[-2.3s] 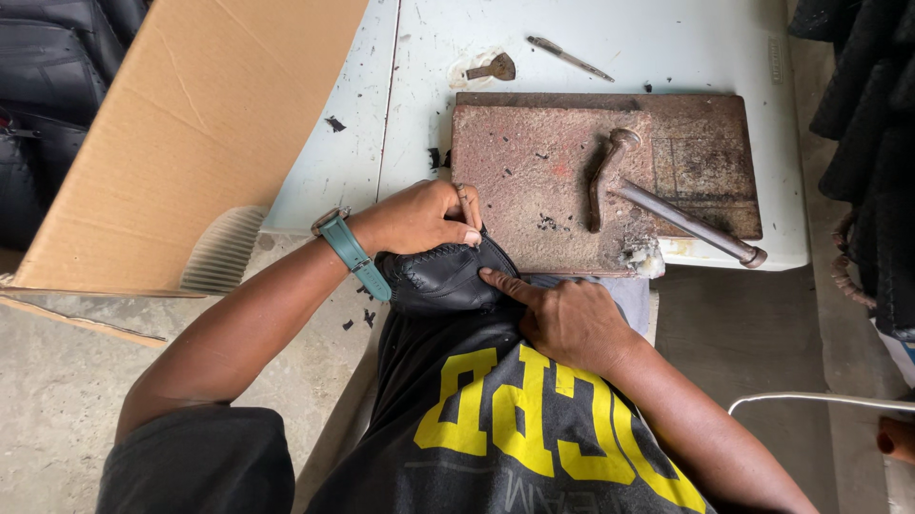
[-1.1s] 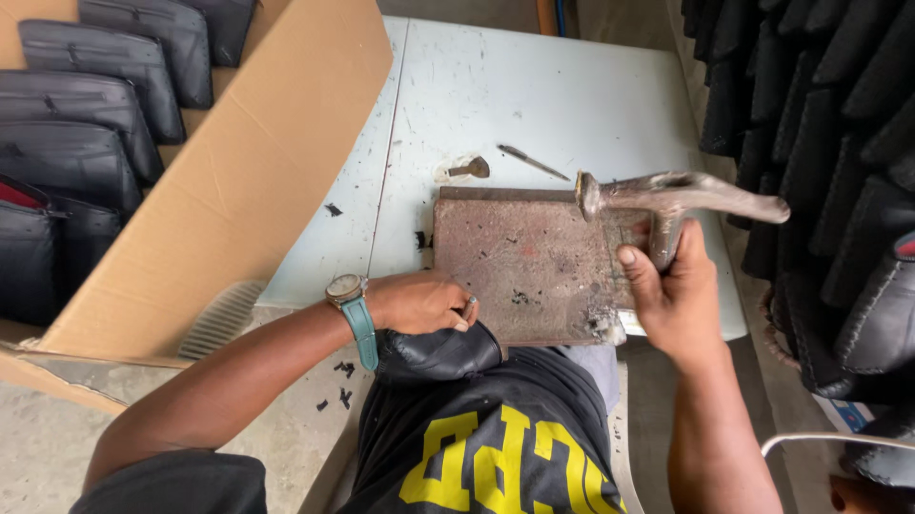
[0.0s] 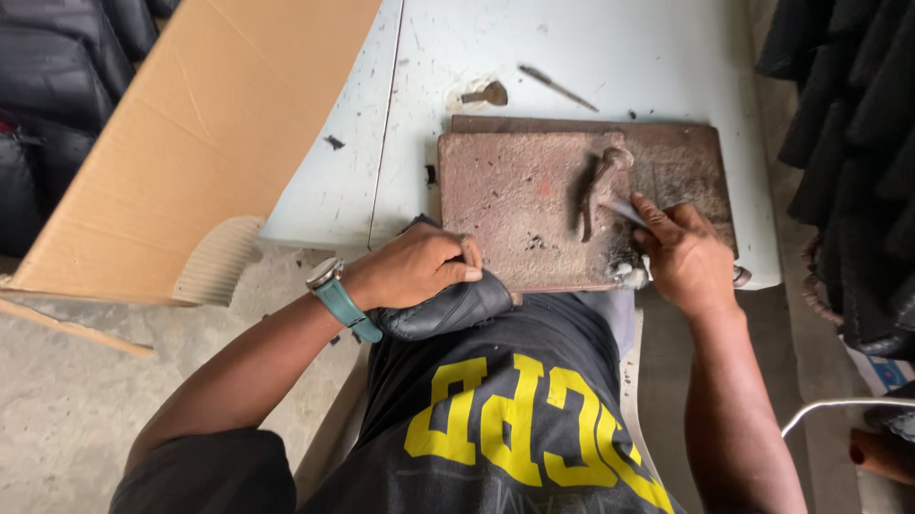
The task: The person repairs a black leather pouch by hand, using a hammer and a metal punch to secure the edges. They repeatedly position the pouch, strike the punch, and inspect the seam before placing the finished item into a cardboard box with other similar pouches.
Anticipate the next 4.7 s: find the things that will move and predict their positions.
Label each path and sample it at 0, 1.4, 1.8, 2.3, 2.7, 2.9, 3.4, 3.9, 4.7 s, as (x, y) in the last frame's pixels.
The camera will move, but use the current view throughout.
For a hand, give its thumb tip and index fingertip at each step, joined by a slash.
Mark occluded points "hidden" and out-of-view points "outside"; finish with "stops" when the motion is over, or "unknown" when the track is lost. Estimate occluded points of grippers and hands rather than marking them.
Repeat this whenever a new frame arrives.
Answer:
black leather pouch: (446, 306) (434, 239) (420, 327) (425, 307) (443, 282) (454, 288) (454, 281) (456, 294) (439, 299)
small metal punch: (469, 254) (342, 142) (346, 235) (349, 319) (328, 267) (366, 266) (463, 264) (445, 251) (440, 213)
left hand: (478, 275)/(474, 271) (348, 131)/(367, 149) (348, 266)/(375, 278) (376, 318)/(385, 312) (347, 260)/(360, 265) (439, 221)/(440, 212) (475, 279)/(454, 281) (457, 263)/(446, 270) (455, 233)/(450, 229)
right hand: (639, 234)/(638, 201) (504, 302)/(509, 214) (474, 327)/(468, 281) (456, 300)/(451, 266) (475, 248)/(474, 216) (483, 242)/(492, 215) (471, 254)/(492, 227) (495, 266)/(500, 237) (494, 297)/(464, 261)

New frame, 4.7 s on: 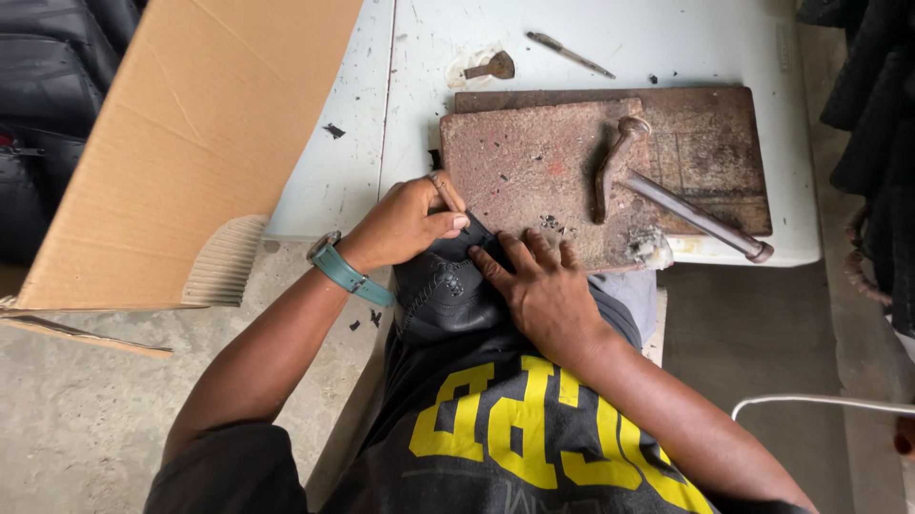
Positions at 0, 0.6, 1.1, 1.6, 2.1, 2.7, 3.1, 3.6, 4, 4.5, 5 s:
metal hammer: (658, 196) (658, 196) (651, 192) outside (649, 174) (654, 190) (654, 190) (654, 190) (654, 190) (705, 125) (716, 192)
small metal punch: (448, 197) (449, 199) (471, 215) (478, 218) (465, 216) (463, 200) (477, 201) (479, 214) (491, 226) (500, 237) (498, 237)
left hand: (463, 218)/(459, 213) (466, 218)/(458, 217) (474, 235)/(467, 228) (481, 239)/(469, 231) (478, 236)/(477, 226) (478, 219)/(468, 220) (490, 225)/(489, 224) (491, 245)/(488, 238) (495, 251)/(494, 245) (500, 262)/(495, 254) (499, 257)/(491, 252)
right hand: (506, 281)/(475, 246) (506, 280)/(475, 247) (655, 207)/(672, 178) (635, 184)/(644, 147) (655, 186)/(648, 149) (538, 307)/(505, 263) (540, 312)/(505, 263) (540, 311)/(505, 263) (590, 275)/(570, 241) (670, 178)/(697, 156) (640, 243)/(642, 230)

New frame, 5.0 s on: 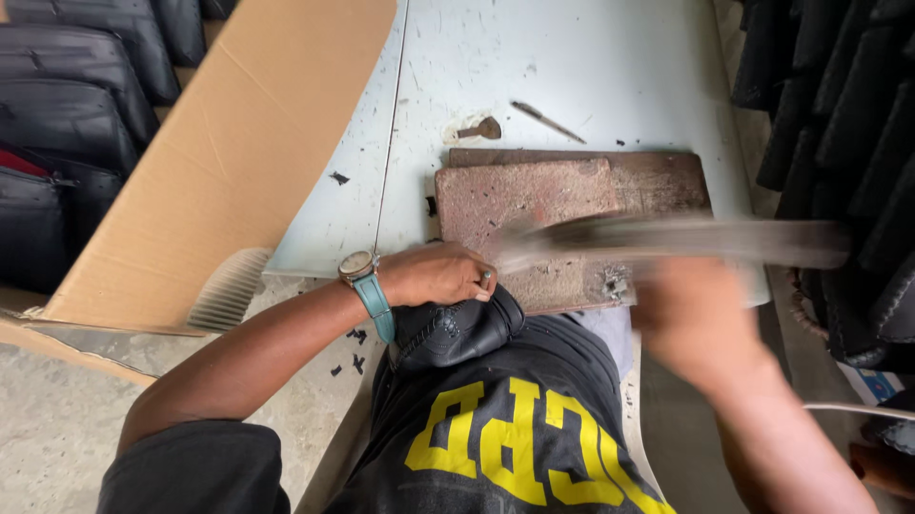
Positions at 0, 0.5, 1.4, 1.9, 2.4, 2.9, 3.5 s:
black leather pouch: (455, 327) (455, 331) (401, 333) (463, 373) (487, 334) (595, 163) (554, 149)
metal hammer: (679, 243) (613, 230) (616, 242) stops
small metal punch: (486, 280) (478, 278) (425, 221) (512, 124) (529, 142) hidden hidden
left hand: (487, 299)/(480, 294) (484, 298)/(485, 292) (434, 227)/(429, 242) (512, 134)/(494, 134) (539, 148)/(530, 135) (566, 184)/(547, 148) (552, 165)/(561, 177)
right hand: (617, 288)/(618, 277) (632, 252)/(621, 218) (452, 343)/(471, 341) (560, 389)/(560, 382) (590, 338)/(579, 333) (706, 176)/(673, 122) (619, 169)/(641, 154)

